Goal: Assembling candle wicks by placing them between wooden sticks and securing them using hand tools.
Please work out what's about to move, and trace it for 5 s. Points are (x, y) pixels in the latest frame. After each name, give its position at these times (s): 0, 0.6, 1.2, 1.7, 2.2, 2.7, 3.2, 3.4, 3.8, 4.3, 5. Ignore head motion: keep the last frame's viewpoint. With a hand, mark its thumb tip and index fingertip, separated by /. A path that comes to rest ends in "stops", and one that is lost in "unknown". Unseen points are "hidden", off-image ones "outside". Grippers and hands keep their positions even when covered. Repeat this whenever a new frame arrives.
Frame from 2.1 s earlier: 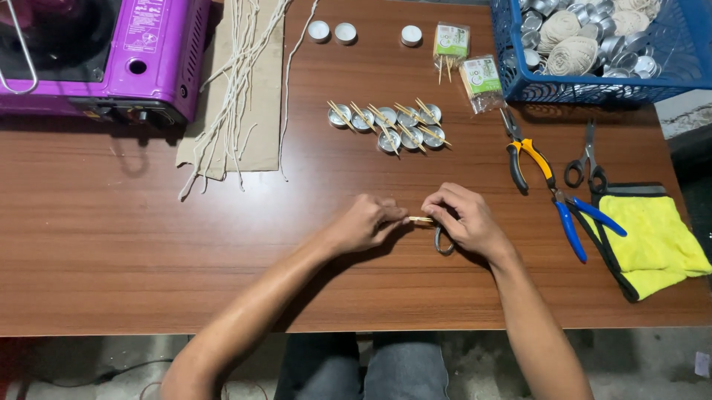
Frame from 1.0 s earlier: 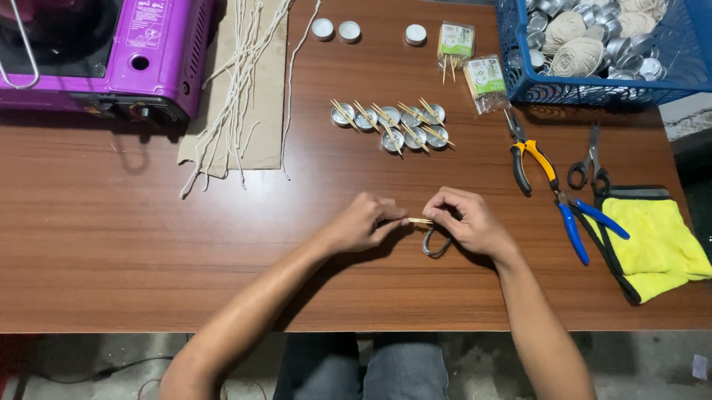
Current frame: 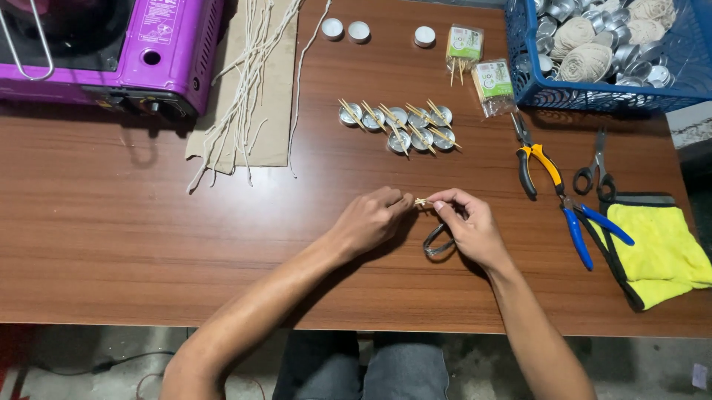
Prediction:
blue-handled wire cutters: (582, 223) (582, 223) (582, 223) (577, 217) (582, 216) (499, 202) (461, 206) stops
left hand: (403, 209)/(405, 210) (406, 206)/(414, 206) (406, 199)/(415, 193) stops
right hand: (435, 202)/(426, 197) (430, 208)/(420, 204) (442, 204)/(434, 194) (562, 218)/(581, 220) (581, 224)/(579, 215) (488, 195)/(486, 207) (446, 212)/(465, 205) (442, 212)/(463, 207) (437, 211)/(461, 208) (440, 210)/(465, 207) (440, 212)/(468, 216)

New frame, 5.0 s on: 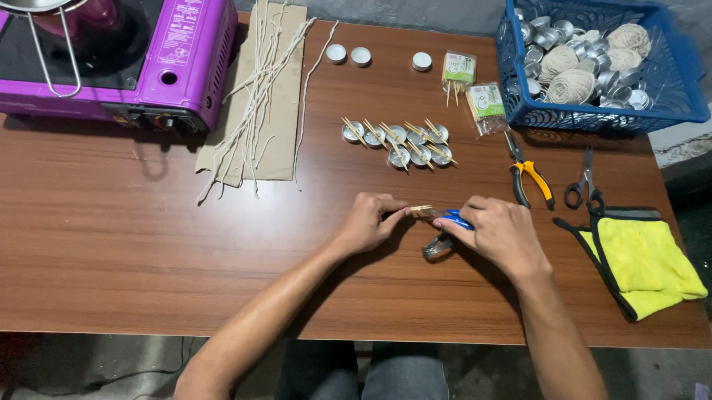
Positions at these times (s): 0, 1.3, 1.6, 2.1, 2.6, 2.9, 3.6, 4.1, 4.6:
coil of silver wire: (438, 247) (438, 247) (438, 247) (490, 216) (565, 186) (560, 178) stops
blue-handled wire cutters: (457, 219) (516, 234) stops
left hand: (408, 211)/(416, 206) (401, 204)/(407, 198) (401, 204)/(408, 198) (401, 205)/(409, 200) (407, 207)/(413, 211) (406, 210)/(415, 209) (409, 212)/(401, 225) (409, 212)/(405, 223) (408, 214)/(407, 223)
right hand: (439, 225)/(467, 229) (507, 239)/(527, 236) (500, 242)/(519, 237) (490, 231)/(504, 218) (555, 173)/(559, 169) (433, 202)/(428, 198) (419, 212)/(423, 212) stops

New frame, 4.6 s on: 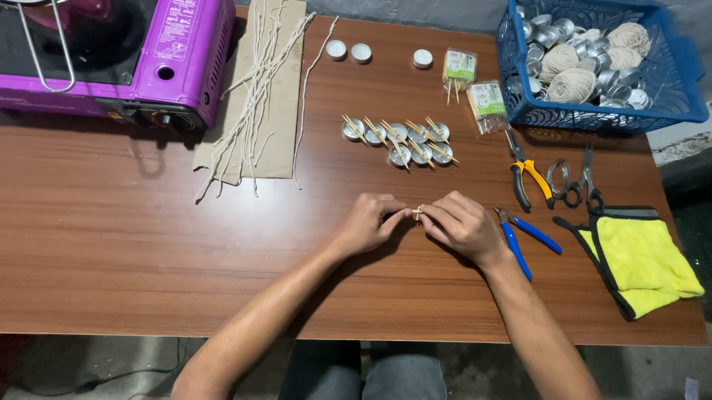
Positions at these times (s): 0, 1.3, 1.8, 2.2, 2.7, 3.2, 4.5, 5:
yellow and black needle-nose pliers: (524, 166) (524, 166) (524, 166) (524, 166) (524, 166) (525, 168) (459, 254) (437, 254)
left hand: (409, 213)/(408, 222) (412, 217)/(422, 214) (411, 213)/(411, 223) (411, 210)/(400, 224) (405, 202)/(392, 218) stops
right hand: (421, 214)/(422, 210) (424, 219)/(420, 213) (427, 217)/(424, 211) (427, 215)/(424, 208) (508, 181)/(529, 179) (521, 178)/(532, 185) (463, 261)/(426, 264) (440, 264)/(412, 277)

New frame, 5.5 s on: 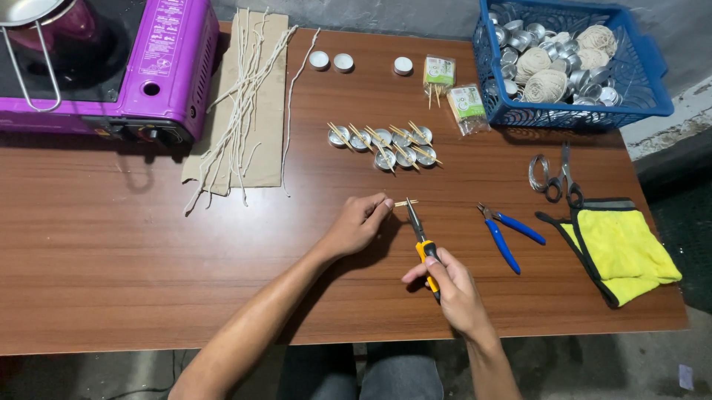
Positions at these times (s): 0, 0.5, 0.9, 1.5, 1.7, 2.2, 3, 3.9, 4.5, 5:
yellow and black needle-nose pliers: (425, 248) (422, 250) (421, 249) (420, 250) (419, 251) (418, 247) (418, 248) (417, 247) (474, 215) (464, 198)
right hand: (429, 257)/(408, 276) (426, 260)/(413, 262) (423, 260)/(410, 258) (424, 260)/(404, 258) (425, 260)/(410, 254) (427, 258)/(406, 254) (424, 260)/(409, 258) (426, 259)/(422, 273) (476, 239)/(474, 239) (458, 204)/(470, 206)

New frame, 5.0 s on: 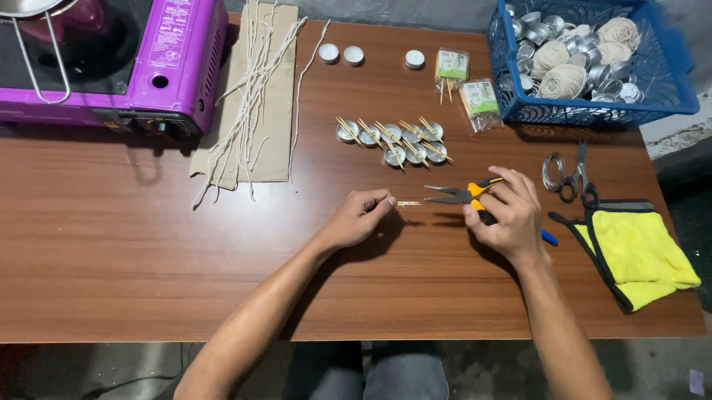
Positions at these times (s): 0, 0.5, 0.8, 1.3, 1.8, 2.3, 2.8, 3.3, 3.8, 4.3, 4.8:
pair of wooden toothpicks: (407, 203) (413, 208) (413, 208) (414, 210) stops
yellow and black needle-nose pliers: (472, 197) (466, 210) (465, 213) stops
left hand: (390, 200)/(385, 221) (396, 204)/(388, 222) (398, 205)/(388, 223) stops
right hand: (466, 203)/(478, 205) (462, 218)/(475, 221) (460, 219)/(472, 221) (462, 220)/(473, 223) (462, 221)/(474, 223) (464, 223)/(490, 225) (461, 218)/(476, 206) stops

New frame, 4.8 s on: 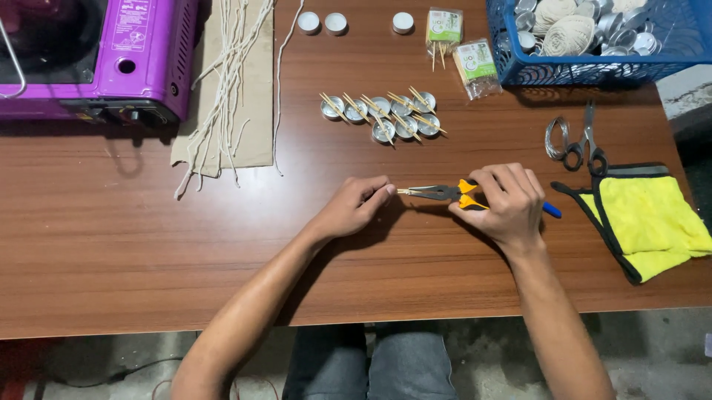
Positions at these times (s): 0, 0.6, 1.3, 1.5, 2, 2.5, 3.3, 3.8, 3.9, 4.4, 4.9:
pair of wooden toothpicks: (407, 191) (405, 191) (388, 166) (382, 157) (385, 160) (390, 164) (392, 166) stops
yellow and black needle-nose pliers: (463, 193) (462, 191) (443, 181) (434, 190) (429, 194) (423, 199) (423, 201) stops
left hand: (390, 187)/(382, 206) (390, 188)/(379, 206) (371, 170)/(370, 191) (366, 164)/(372, 184) (370, 167)/(376, 187) (375, 169)/(379, 190) (376, 171)/(380, 191) stops
right hand: (456, 192)/(473, 180) (458, 193)/(480, 196) (459, 187)/(458, 213) (446, 202)/(444, 224) (441, 209)/(443, 235) (432, 210)/(436, 236) (433, 210)/(438, 235) (433, 211)/(432, 236) (437, 211)/(434, 237) (434, 209)/(439, 238) (439, 208)/(442, 237)

